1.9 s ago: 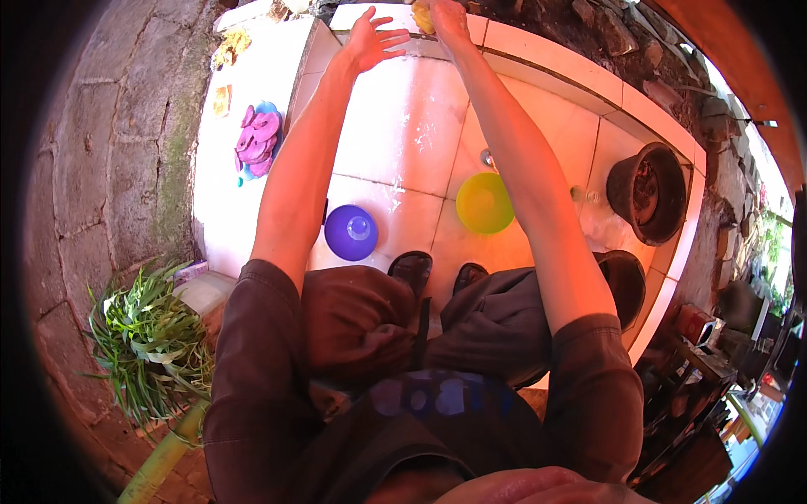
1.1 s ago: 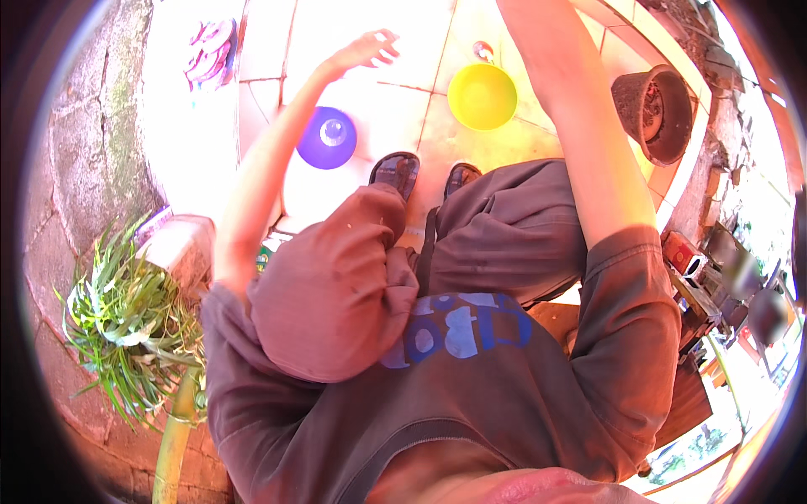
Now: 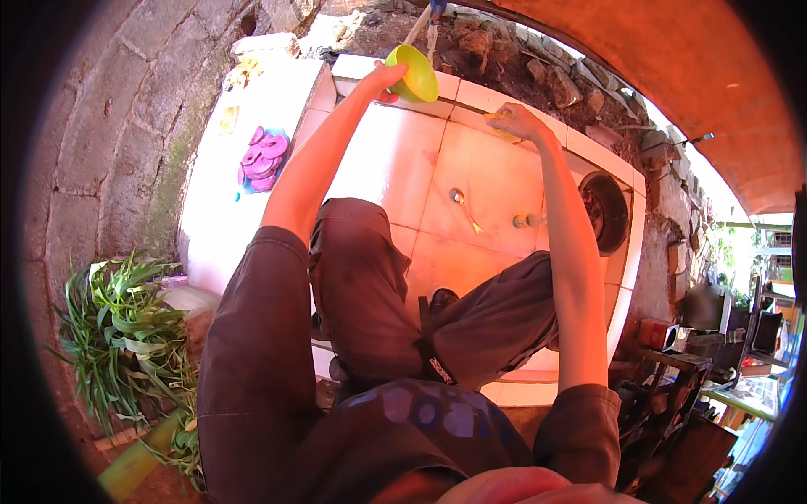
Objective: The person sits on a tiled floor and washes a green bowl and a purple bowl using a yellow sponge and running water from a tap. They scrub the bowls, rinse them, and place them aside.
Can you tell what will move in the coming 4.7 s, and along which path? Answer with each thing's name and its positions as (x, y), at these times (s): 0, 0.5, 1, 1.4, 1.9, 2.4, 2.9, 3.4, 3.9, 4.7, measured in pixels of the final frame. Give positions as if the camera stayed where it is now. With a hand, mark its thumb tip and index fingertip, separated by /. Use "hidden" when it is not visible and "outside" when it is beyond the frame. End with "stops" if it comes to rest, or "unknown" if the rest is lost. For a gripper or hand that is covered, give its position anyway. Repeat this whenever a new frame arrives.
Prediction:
green plastic bowl: (412, 74) (422, 66) (417, 93) (428, 78) (439, 85) (411, 93) (373, 73) (391, 113) (304, 134) (236, 225)
yellow sponge: (503, 127) (519, 148) (530, 155) (526, 155) (528, 155) (527, 154) (529, 154) (532, 107) (529, 107) (522, 131)
left hand: (408, 67)/(389, 70) (410, 70)/(405, 73) (422, 81)/(393, 61) (432, 87)/(421, 52) (435, 78)/(414, 70) (395, 91)/(383, 86) (376, 91)/(374, 60) (379, 100)/(372, 106) (287, 152)/(281, 140) (227, 245)/(217, 249)
right hand: (485, 124)/(496, 115) (499, 140)/(511, 137) (510, 148)/(522, 147) (507, 146)/(521, 145) (509, 147)/(523, 146) (508, 146)/(522, 143) (509, 145)/(523, 145) (543, 88)/(527, 103) (526, 97)/(522, 112) (514, 124)/(521, 130)

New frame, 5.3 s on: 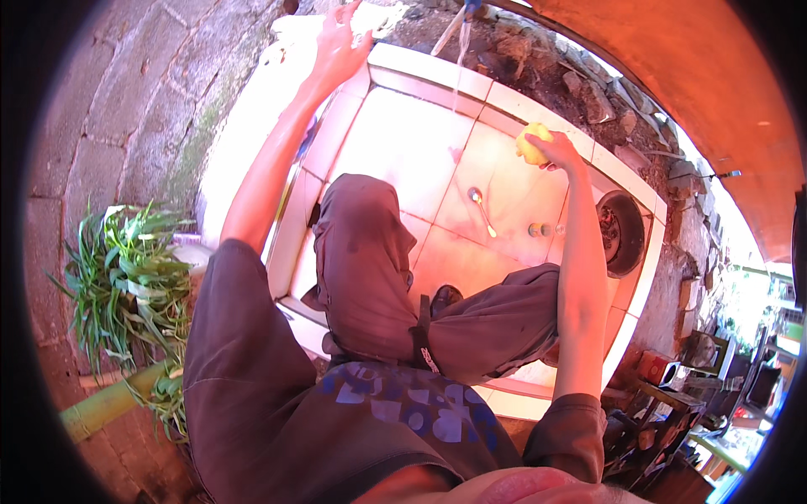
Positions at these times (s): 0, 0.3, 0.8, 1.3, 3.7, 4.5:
yellow sponge: (535, 144) (535, 143) (529, 142) (530, 142) (599, 123) (549, 82)
small bottle of green dish soap: (545, 229) (545, 229) (545, 229) (545, 229) (545, 229) (486, 59)
left hand: (372, 28)/(358, 2) outside outside outside (548, 198)/(537, 186) (465, 58)/(475, 35)
right hand: (525, 135)/(535, 144) (523, 135)/(535, 142) (519, 137)/(533, 137) (519, 138)/(534, 137) (594, 112)/(602, 114) (548, 80)/(548, 74)

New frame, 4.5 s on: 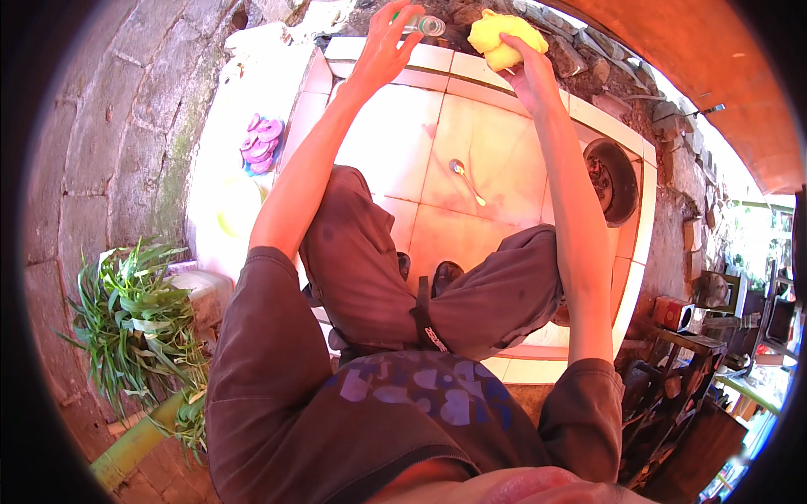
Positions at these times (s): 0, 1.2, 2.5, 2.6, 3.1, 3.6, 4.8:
yellow sponge: (506, 39) (444, 55) (437, 64) (437, 64) (437, 58) (439, 58) (515, 97)
small bottle of green dish soap: (421, 25) (393, 23) (394, 32) (394, 32) (396, 28) (397, 27) (272, 87)
left hand: (415, 33)/(420, 8) (377, 24)/(397, 1) (379, 31)/(400, 10) (379, 30)/(399, 10) (382, 24)/(399, 7) (389, 22)/(400, 7) (273, 79)/(263, 72)
right hand: (503, 37)/(503, 32) (448, 48)/(447, 43) (439, 56)/(434, 51) (440, 54)/(435, 50) (440, 49)/(435, 44) (440, 50)/(437, 46) (513, 87)/(516, 77)

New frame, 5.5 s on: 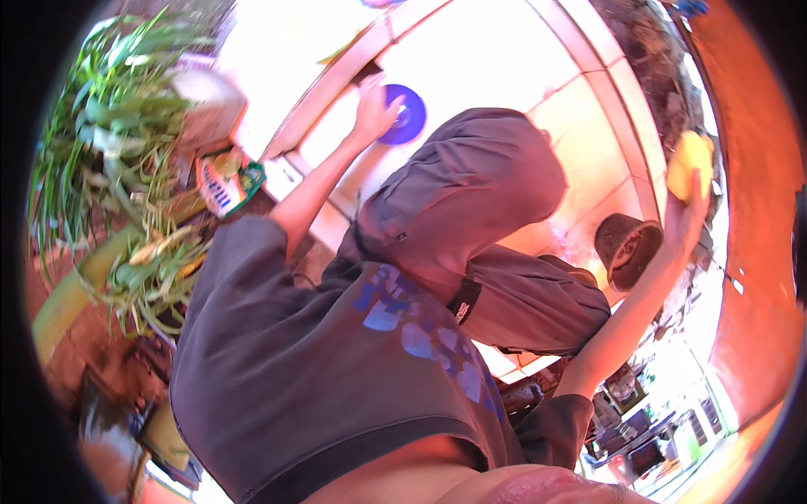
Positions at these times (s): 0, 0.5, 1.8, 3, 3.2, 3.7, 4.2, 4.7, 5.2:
purple plastic bowl: (398, 115) (405, 96) (634, 15) (632, 40) (624, 43) (611, 49) stops
yellow sponge: (690, 166) (683, 147) (698, 6) hidden hidden hidden hidden hidden (650, 69)
left hand: (402, 100)/(388, 75) (384, 112)/(385, 101) (611, 8)/(605, 7) (614, 22)/(603, 28) (611, 24)/(592, 26) (604, 30)/(588, 34) (600, 32)/(588, 38) (602, 30)/(589, 36) (599, 29)/(587, 30)
right hand: (693, 165)/(695, 153) (680, 140)/(687, 126) outside/(702, 9) (697, 20)/(693, 12) (698, 24)/(691, 14) (698, 25)/(690, 14) (699, 24)/(690, 12) (696, 25)/(689, 11) (638, 55)/(649, 69)

